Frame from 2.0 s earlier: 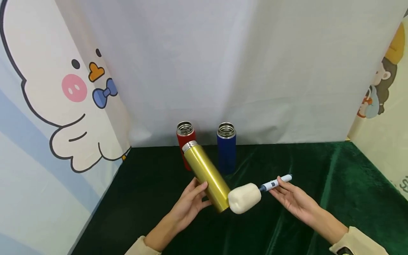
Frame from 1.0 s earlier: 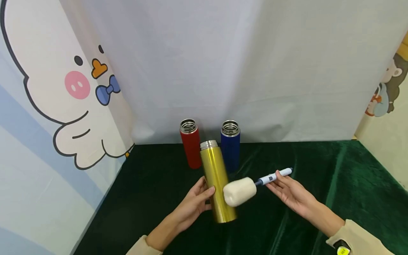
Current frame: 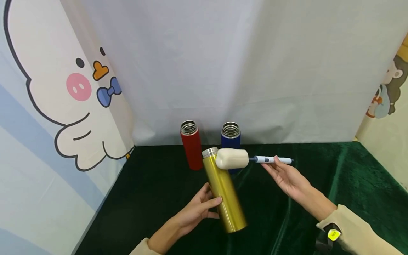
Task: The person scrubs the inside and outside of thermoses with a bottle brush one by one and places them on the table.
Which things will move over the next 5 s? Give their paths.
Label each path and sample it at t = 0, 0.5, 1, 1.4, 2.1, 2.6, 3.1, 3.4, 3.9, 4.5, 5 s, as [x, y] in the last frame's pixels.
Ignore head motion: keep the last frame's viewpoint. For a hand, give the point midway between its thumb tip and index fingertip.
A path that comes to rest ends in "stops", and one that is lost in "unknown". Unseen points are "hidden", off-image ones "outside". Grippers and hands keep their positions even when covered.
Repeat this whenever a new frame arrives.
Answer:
gold thermos: [224, 191] [215, 181] [223, 194] [217, 181] [223, 192] [217, 180] [228, 198] [224, 186] [224, 187] [218, 181] [226, 190]
sponge bottle brush with blue handle: [254, 159] [264, 194] [255, 161] [265, 195] [256, 159] [266, 191] [251, 152] [257, 168] [257, 179] [266, 187] [254, 167]
left hand: [216, 183] [212, 176] [215, 183] [210, 174] [216, 183] [212, 176] [222, 190] [217, 183] [218, 182] [213, 177] [219, 184]
right hand: [267, 155] [269, 170] [266, 158] [270, 172] [267, 154] [273, 173] [265, 150] [270, 161] [267, 163] [272, 171] [267, 158]

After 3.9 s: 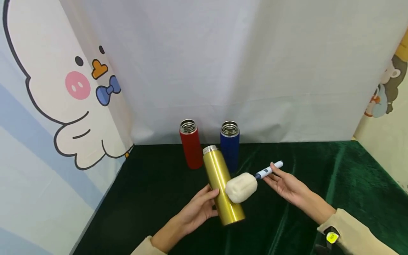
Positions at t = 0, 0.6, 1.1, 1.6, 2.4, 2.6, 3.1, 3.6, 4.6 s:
gold thermos: [223, 186] [217, 180] [225, 188] [221, 185] [223, 191] [221, 186] [218, 178] [224, 190] [227, 195]
sponge bottle brush with blue handle: [256, 178] [265, 186] [253, 165] [257, 175] [249, 153] [252, 162] [265, 193] [256, 152] [253, 154]
left hand: [217, 180] [212, 176] [218, 182] [215, 178] [217, 184] [215, 181] [211, 173] [217, 185] [218, 184]
right hand: [266, 162] [271, 170] [266, 157] [268, 164] [263, 151] [265, 158] [268, 169] [266, 150] [266, 150]

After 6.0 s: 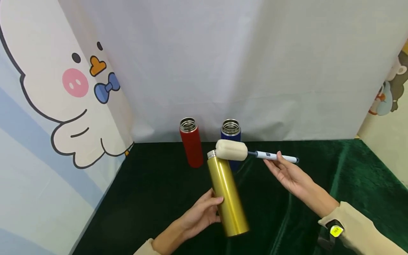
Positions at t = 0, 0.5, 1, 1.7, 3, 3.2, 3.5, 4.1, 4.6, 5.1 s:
gold thermos: [227, 193] [219, 179] [225, 190] [217, 182] [214, 182] [216, 179] [209, 181] [159, 155] [153, 149] [153, 149]
sponge bottle brush with blue handle: [256, 154] [270, 195] [253, 163] [268, 190] [263, 193] [260, 197] [265, 196] [281, 182] [288, 177] [296, 175]
left hand: [222, 187] [212, 173] [218, 185] [211, 176] [210, 175] [211, 174] [204, 175] [162, 154] [155, 148] [156, 157]
right hand: [271, 152] [274, 172] [267, 152] [275, 168] [273, 165] [267, 169] [273, 172] [290, 169] [297, 168] [302, 167]

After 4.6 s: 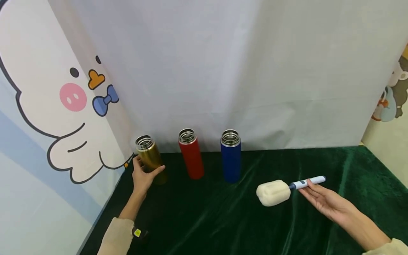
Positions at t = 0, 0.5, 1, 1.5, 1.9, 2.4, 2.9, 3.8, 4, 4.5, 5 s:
red thermos: [191, 154] [191, 154] [191, 154] [192, 161] [208, 206] [231, 225] [229, 218] [227, 216] [227, 223] [230, 217] [226, 215]
sponge bottle brush with blue handle: [291, 187] [300, 185] [301, 190] [300, 192] [296, 186] [273, 152] [249, 140] [228, 162] [226, 172] [233, 180] [261, 174]
left hand: [154, 159] [155, 168] [185, 156] [189, 150] [206, 174] [228, 191] [228, 191] [228, 192] [227, 192] [229, 201] [218, 200]
right hand: [300, 178] [306, 176] [307, 181] [308, 182] [302, 174] [288, 138] [251, 116] [221, 157] [219, 165] [226, 174] [276, 152]

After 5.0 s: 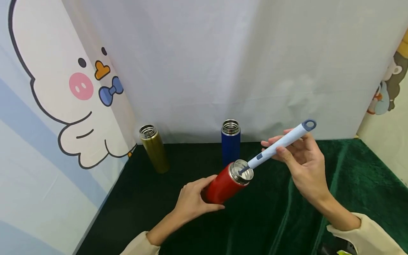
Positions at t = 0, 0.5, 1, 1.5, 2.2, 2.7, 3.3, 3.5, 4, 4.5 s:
red thermos: [226, 183] [224, 190] [225, 191] [225, 190] [225, 192] stops
sponge bottle brush with blue handle: [258, 159] [267, 162] [251, 177] [262, 166] [267, 162] [250, 178] [282, 169] [283, 165] [255, 188] [284, 166]
left hand: [218, 187] [216, 192] [217, 193] [215, 192] [217, 193] stops
right hand: [273, 138] [283, 145] [256, 166] [279, 146] [283, 144] [255, 169] [302, 151] [302, 146] [262, 177] [305, 148]

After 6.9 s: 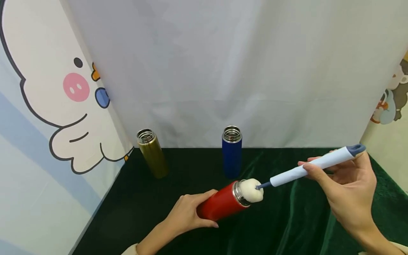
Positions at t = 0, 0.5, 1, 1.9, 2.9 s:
sponge bottle brush with blue handle: [284, 177] [259, 185] [253, 187] [325, 150] [307, 163]
right hand: [307, 158] [270, 171] [253, 178] [340, 138] [323, 149]

